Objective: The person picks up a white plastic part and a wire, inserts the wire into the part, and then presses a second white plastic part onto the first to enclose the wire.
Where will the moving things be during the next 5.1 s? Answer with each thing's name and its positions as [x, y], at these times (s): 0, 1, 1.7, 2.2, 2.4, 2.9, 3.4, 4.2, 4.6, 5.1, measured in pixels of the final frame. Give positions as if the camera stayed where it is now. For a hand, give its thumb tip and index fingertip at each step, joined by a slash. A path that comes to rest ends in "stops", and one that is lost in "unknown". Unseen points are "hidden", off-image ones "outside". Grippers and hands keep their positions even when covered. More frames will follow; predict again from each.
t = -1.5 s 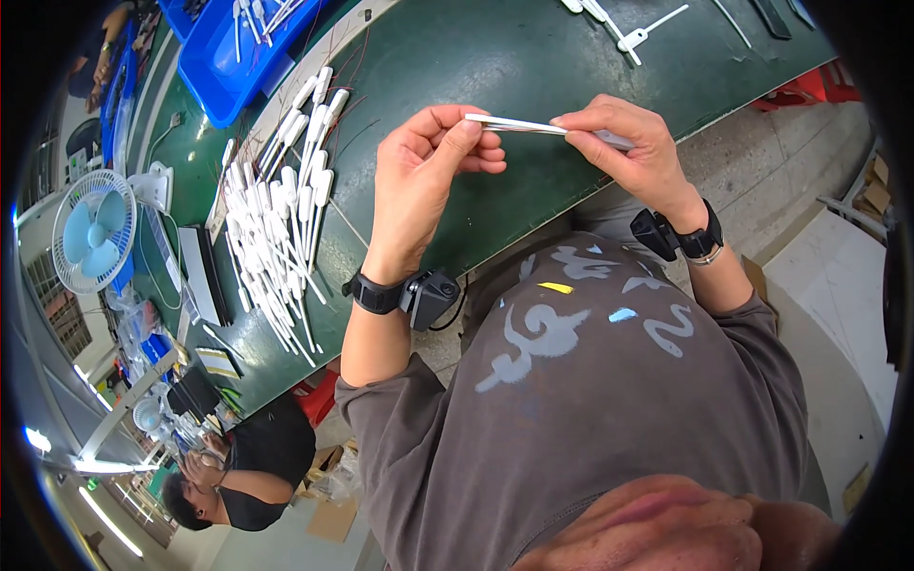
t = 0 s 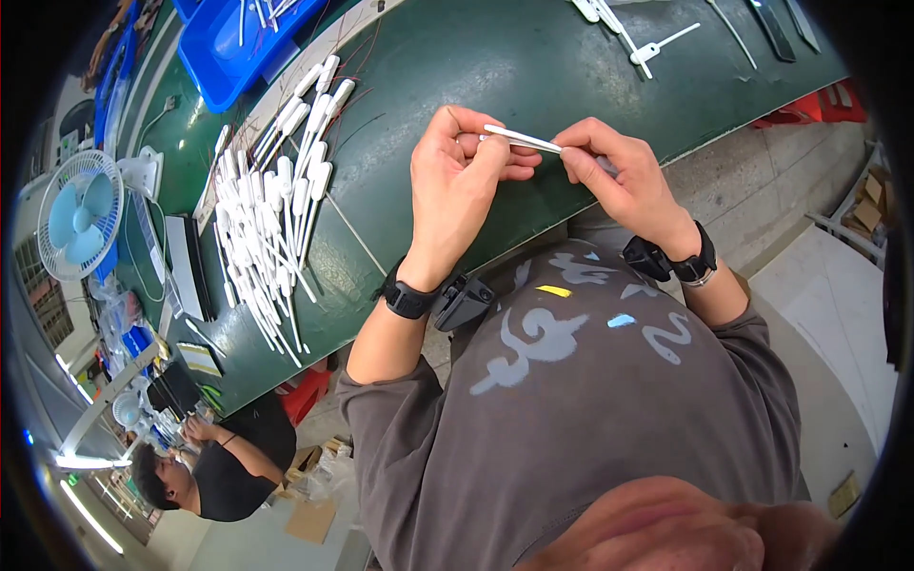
white plastic stem with paddle head: [550, 147] [544, 132] [542, 128] [532, 135] [535, 173] [502, 148] [494, 117] [543, 53] [514, 68] [566, 90]
left hand: [497, 130]/[495, 128] [500, 121]/[509, 101] [496, 126]/[495, 111] [490, 129]/[480, 130] [467, 111]/[464, 125] [433, 91]/[437, 106] [419, 74]/[424, 84] [502, 102]/[485, 99] [474, 115]/[456, 101] [503, 141]/[483, 129]
right hand: [568, 157]/[555, 146] [577, 150]/[548, 122] [561, 136]/[556, 122] [548, 141]/[548, 137] [517, 149]/[511, 174] [503, 133]/[501, 168] [524, 122]/[522, 149] [536, 65]/[515, 54] [492, 92]/[473, 84] [523, 128]/[507, 110]

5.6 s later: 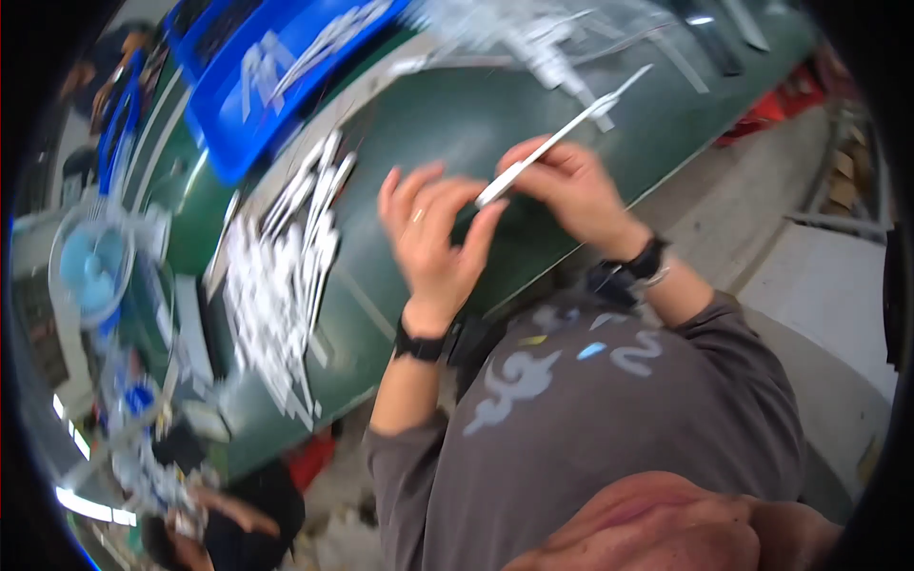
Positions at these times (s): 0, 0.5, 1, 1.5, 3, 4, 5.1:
white plastic stem with paddle head: [540, 151] [529, 176] hidden hidden hidden hidden hidden
white plastic paddle-shaped cover: [246, 83] [246, 83] [246, 83] [246, 83] [246, 83] hidden [454, 73]
left hand: [493, 206]/[479, 193] [478, 226]/[472, 229] [242, 299]/[236, 304] [256, 231]/[238, 233] [306, 82]/[300, 89] [254, 81]/[239, 93] [457, 115]/[500, 84]
right hand: [514, 177]/[499, 167] [524, 182]/[493, 194] unknown

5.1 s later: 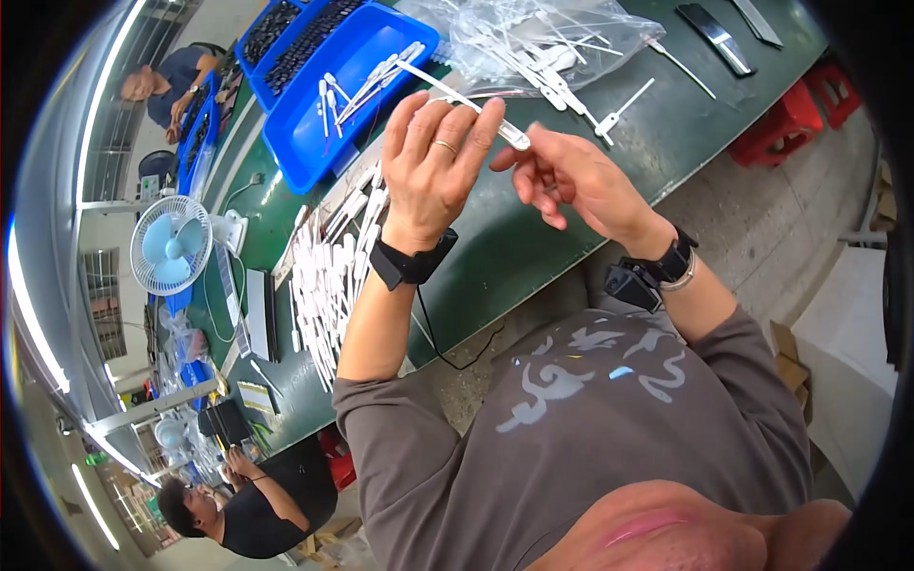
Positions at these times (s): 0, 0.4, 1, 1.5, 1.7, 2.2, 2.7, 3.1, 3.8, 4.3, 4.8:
white plastic paddle-shaped cover: [464, 101] [497, 98] [521, 137] [509, 147] stops
white plastic paddle-shaped shell: [324, 106] [324, 106] [324, 106] [324, 106] [324, 106] [323, 101] [307, 88] [261, 52] [542, 226] [545, 217] [544, 215]
left hand: [473, 136]/[499, 107] [491, 143]/[488, 133] [510, 166]/[503, 161] [304, 130]/[306, 130] [318, 120]/[319, 118] [333, 100]/[325, 101] [304, 71]/[302, 82] [258, 29]/[266, 33] [557, 192]/[563, 188] [557, 212]/[564, 199] [557, 211]/[563, 203]
right hand: [530, 132]/[498, 170] [515, 163]/[510, 185] [537, 203]/[534, 211] [541, 200]/[538, 214] [544, 201]/[542, 214] unknown

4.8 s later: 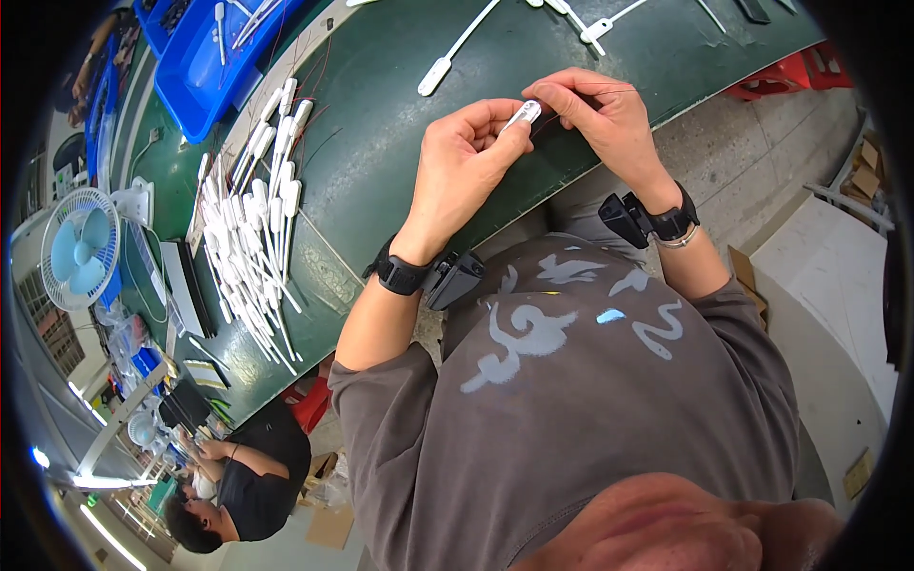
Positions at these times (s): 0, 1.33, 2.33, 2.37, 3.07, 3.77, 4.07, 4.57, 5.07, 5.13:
white plastic paddle-shaped shell: [508, 131] [501, 132] [420, 135] [417, 134] [440, 121] [447, 118] [446, 114] [448, 111] stops
thin red wire: [574, 100] [566, 95] [520, 62] [513, 59] [475, 149] [516, 159] [488, 165] [485, 164] [483, 156] [483, 155]
left hand: [525, 125]/[530, 113] [521, 123]/[528, 139] [402, 66]/[439, 73] [392, 66]/[430, 69] [401, 63]/[443, 58] [413, 66]/[447, 58] [409, 64]/[446, 57] [411, 63]/[448, 56] [445, 90]/[464, 81] [444, 91]/[462, 81]
right hand: [542, 93]/[528, 94] [521, 93]/[510, 96] [556, 59]/[554, 16] [555, 64]/[548, 23] [474, 132]/[460, 125] [487, 130]/[489, 134] [480, 140]/[481, 146] [480, 148]/[483, 153] [480, 139]/[488, 149] [481, 139]/[490, 147]

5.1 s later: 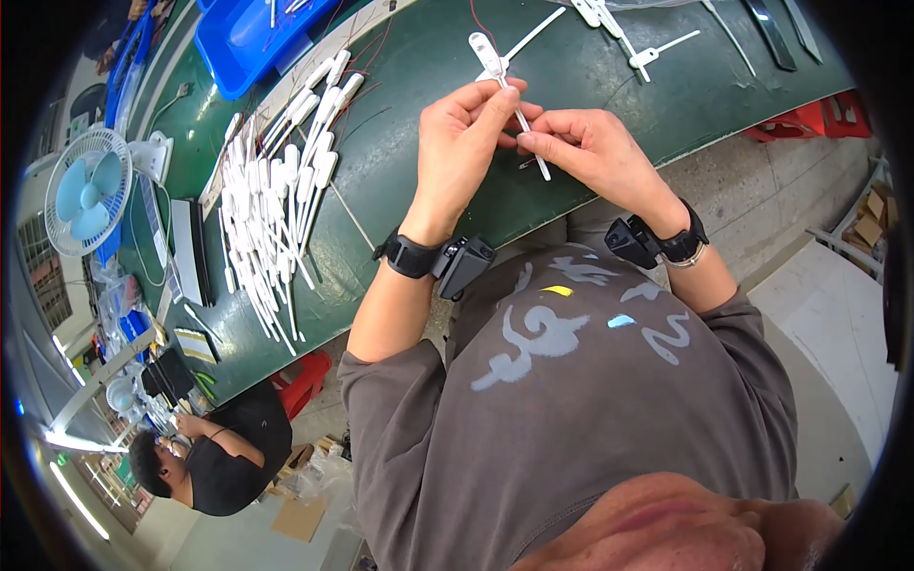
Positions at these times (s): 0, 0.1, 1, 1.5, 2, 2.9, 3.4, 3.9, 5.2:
white plastic paddle-shaped shell: [513, 103] [513, 101] [520, 99] [560, 51] [571, 64] [538, 106] stops
thin red wire: [530, 156] [529, 155] [528, 155] [554, 76] [557, 72] [527, 109] stops
left hand: [507, 87]/[521, 83] [505, 88]/[519, 82] [524, 97]/[530, 84] [528, 103]/[541, 107] [515, 101]/[516, 89] [494, 124]/[492, 106] [497, 117]/[492, 108] [499, 117]/[496, 112] [495, 121]/[504, 110]
right hand: [530, 139]/[533, 151] [531, 140]/[535, 149] [542, 140]/[545, 140] [553, 89]/[544, 93] [556, 87]/[550, 87] [557, 108]/[546, 93] [561, 108]/[553, 97] [561, 105]/[556, 98] [584, 109]/[556, 97]

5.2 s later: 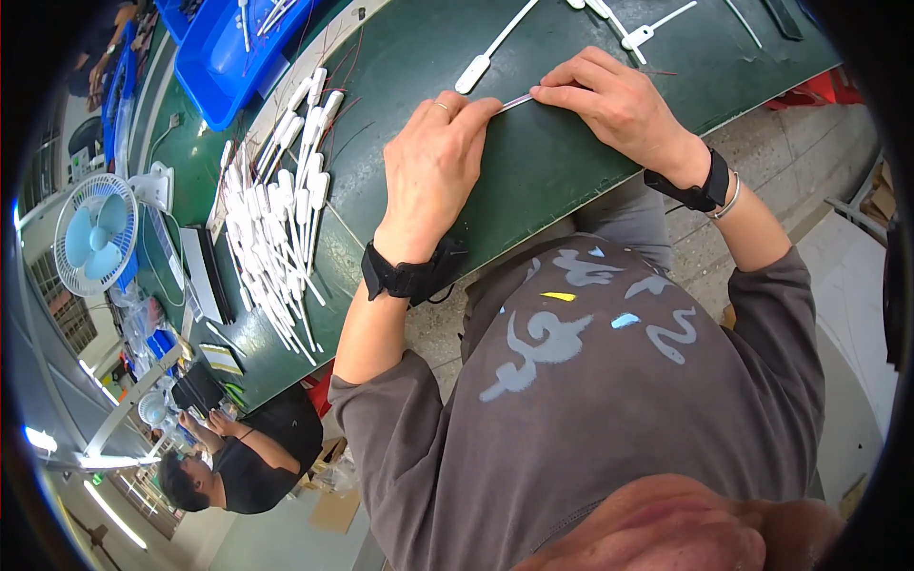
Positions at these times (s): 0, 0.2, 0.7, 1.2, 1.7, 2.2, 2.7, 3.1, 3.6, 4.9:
white plastic paddle-shaped shell: [524, 98] [524, 100] [525, 99] [540, 93] [555, 83] [554, 79] [559, 75] [561, 75] [560, 74] [561, 82]
thin red wire: [517, 103] [518, 103] [519, 102] [541, 95] [578, 81] [576, 78] [579, 77] [580, 76] [577, 77] [586, 86]
left hand: [481, 124]/[488, 111] [478, 131]/[498, 111] [487, 128]/[506, 108] [520, 100]/[523, 93] [520, 107]/[540, 89] [543, 106]/[557, 85] [538, 107]/[558, 80] [544, 90]/[554, 74] [551, 81]/[548, 74] [554, 82]/[547, 80]
right hand: [575, 100]/[543, 90] [573, 99]/[543, 89] [571, 100]/[544, 93] [574, 95]/[558, 83] [606, 93]/[606, 82] [599, 85]/[605, 76] [600, 78]/[606, 71] [600, 77]/[605, 70] [600, 79]/[603, 70] [635, 88]/[633, 73]

